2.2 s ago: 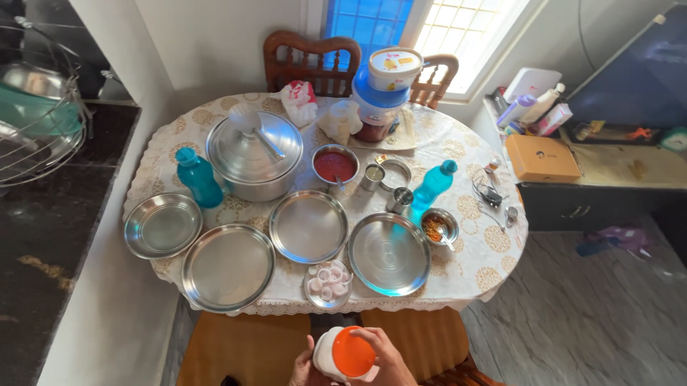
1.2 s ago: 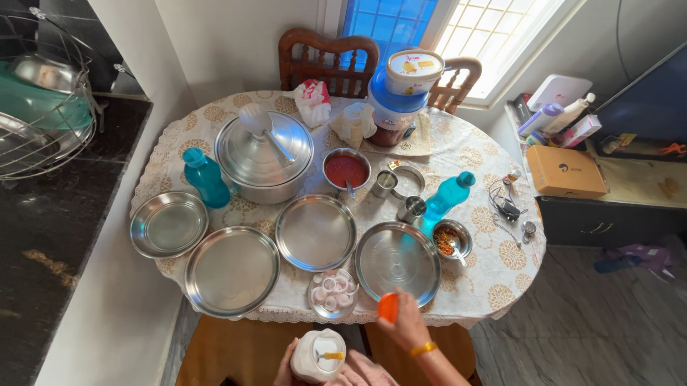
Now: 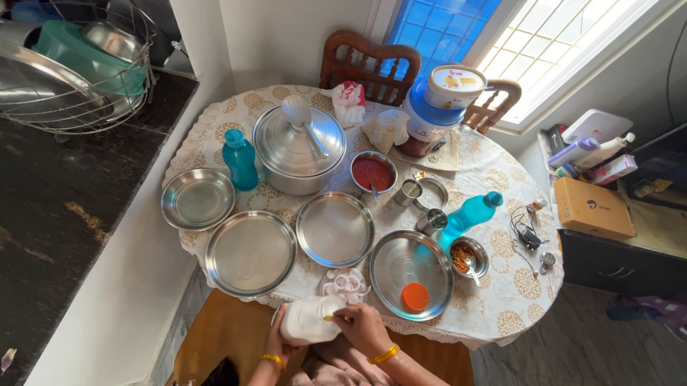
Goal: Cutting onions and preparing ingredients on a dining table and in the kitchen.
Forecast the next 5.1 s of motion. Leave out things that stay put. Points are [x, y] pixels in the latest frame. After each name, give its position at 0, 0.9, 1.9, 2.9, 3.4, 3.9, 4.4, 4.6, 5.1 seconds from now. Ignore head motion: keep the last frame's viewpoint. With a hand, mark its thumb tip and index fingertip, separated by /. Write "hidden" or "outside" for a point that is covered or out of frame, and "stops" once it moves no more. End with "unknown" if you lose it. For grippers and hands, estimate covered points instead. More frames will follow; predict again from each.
white plastic salt jar: [310, 321] [300, 291] stops
small yellow-handled spoon: [331, 317] [322, 282] [311, 277] [324, 285] [317, 304] [312, 312] [310, 311] [307, 311] [304, 304]
left hand: [281, 305]/[296, 310] [272, 289]/[294, 288] [276, 294]/[297, 297] [329, 294]/[338, 296] [320, 306]/[327, 306] [312, 308]/[321, 310] [309, 308]/[317, 310] [307, 307]/[315, 310] [302, 296]/[307, 310]
right hand: [335, 320]/[335, 315] [336, 286]/[337, 280] [320, 284]/[318, 277] [342, 292]/[340, 288] [336, 295]/[336, 289] [306, 288]/[301, 279] [302, 285]/[300, 280] [301, 284]/[299, 281] [319, 271]/[321, 270]

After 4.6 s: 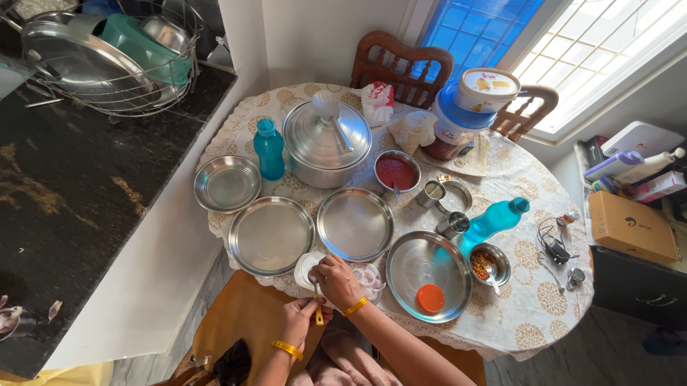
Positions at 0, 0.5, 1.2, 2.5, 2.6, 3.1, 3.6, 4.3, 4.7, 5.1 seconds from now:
white plastic salt jar: [308, 271] [308, 271] [310, 280] [66, 245] [49, 250] stops
small yellow-handled spoon: [318, 301] [316, 294] [312, 289] hidden hidden hidden hidden hidden hidden hidden
left hand: [318, 298]/[325, 301] [314, 286]/[318, 301] [318, 287]/[293, 261] [54, 234]/[47, 256] [110, 245]/[69, 242] [262, 380]/[257, 360] outside/[296, 382] outside/[303, 376] outside/[302, 379] outside/[303, 382]
right hand: [314, 273]/[313, 271] [332, 263]/[335, 263] [380, 279]/[382, 281] [369, 285]/[374, 288] [370, 289]/[374, 291] [380, 296]/[382, 298] [367, 278]/[368, 277] [387, 285]/[388, 286] [379, 290]/[381, 292] [380, 293]/[384, 295]

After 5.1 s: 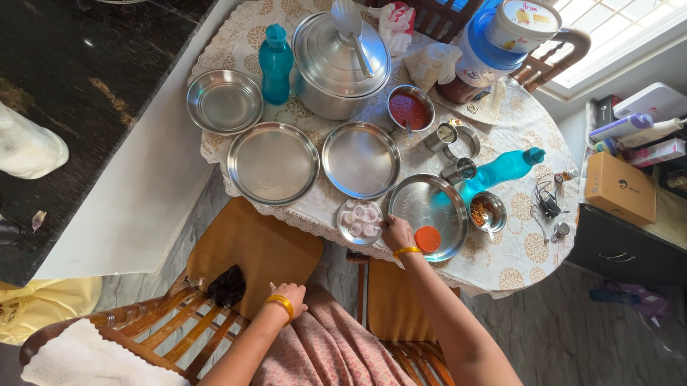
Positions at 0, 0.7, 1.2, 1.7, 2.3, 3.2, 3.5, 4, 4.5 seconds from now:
right hand: [381, 221]/[384, 223] [362, 210]/[363, 213] [359, 205]/[361, 209] [362, 211]/[366, 214] [376, 200]/[374, 203] [375, 211]/[378, 214] [381, 218]/[383, 221] [389, 206]/[392, 209] [373, 200]/[374, 204]

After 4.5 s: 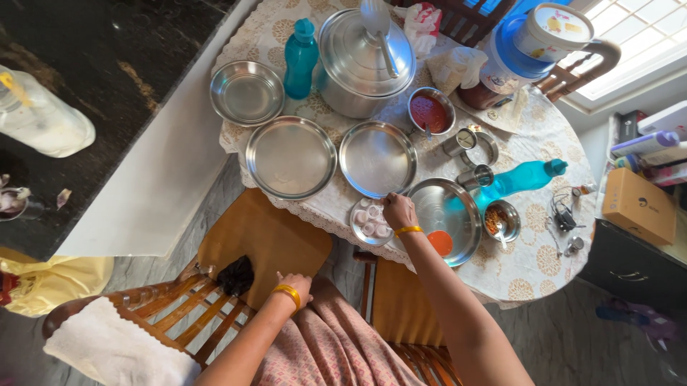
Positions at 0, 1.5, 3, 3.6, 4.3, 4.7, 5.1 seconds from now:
right hand: [385, 197]/[386, 201] [388, 224]/[390, 228] [373, 210]/[371, 210] [385, 205]/[381, 207] [389, 214]/[391, 215] [401, 216]/[398, 218] [403, 211]/[403, 212]

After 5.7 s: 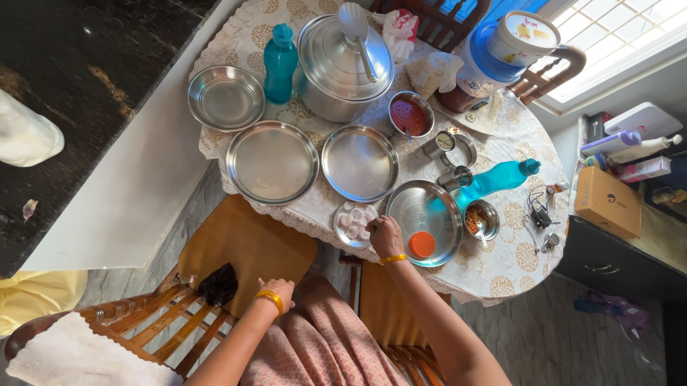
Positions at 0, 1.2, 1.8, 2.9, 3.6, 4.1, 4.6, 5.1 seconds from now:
orange jar lid: [421, 244] [421, 244] [421, 244] [421, 244] [421, 244] [421, 244] [421, 242] [462, 251]
left hand: [292, 304]/[289, 290] [292, 303]/[288, 289] [291, 302]/[289, 289] [291, 303]/[287, 288] [289, 304]/[285, 290] [289, 304]/[283, 291] [283, 303]/[278, 288] [235, 259]/[225, 246]
right hand: [371, 225]/[369, 226] [380, 203]/[378, 203] [364, 213]/[361, 211] [378, 212]/[376, 213] [368, 217]/[369, 215] [387, 236]/[396, 216] [407, 249]/[430, 233] [446, 252]/[473, 252]

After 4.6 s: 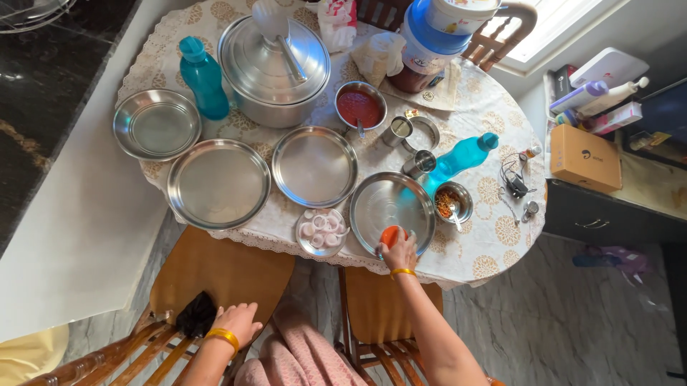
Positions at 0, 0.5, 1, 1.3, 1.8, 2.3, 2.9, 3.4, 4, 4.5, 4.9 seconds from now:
orange jar lid: [392, 237] [433, 239] [440, 258] stops
small black plastic bag: [196, 315] [196, 315] [196, 315] [186, 316] [217, 329] [323, 329] [350, 345] [339, 324] [351, 305] [347, 312] [349, 304]
left hand: [259, 325]/[253, 311] [204, 290]/[192, 278] [213, 335]/[196, 326] [200, 339]/[170, 324] [222, 343]/[211, 334] [313, 344]/[313, 327] [339, 327]/[345, 316] [327, 277]/[329, 280] [336, 286]/[334, 276] [343, 296]/[344, 291] [342, 305]/[339, 302]
right hand: [380, 246]/[401, 225] [420, 241]/[447, 237] [404, 286]/[406, 276] [362, 349]/[360, 345] [357, 368]/[356, 363] [331, 346]/[332, 318] [350, 331]/[353, 326] [352, 318]/[356, 314] [358, 290]/[356, 293] [353, 297]/[352, 296] [350, 308]/[357, 297]

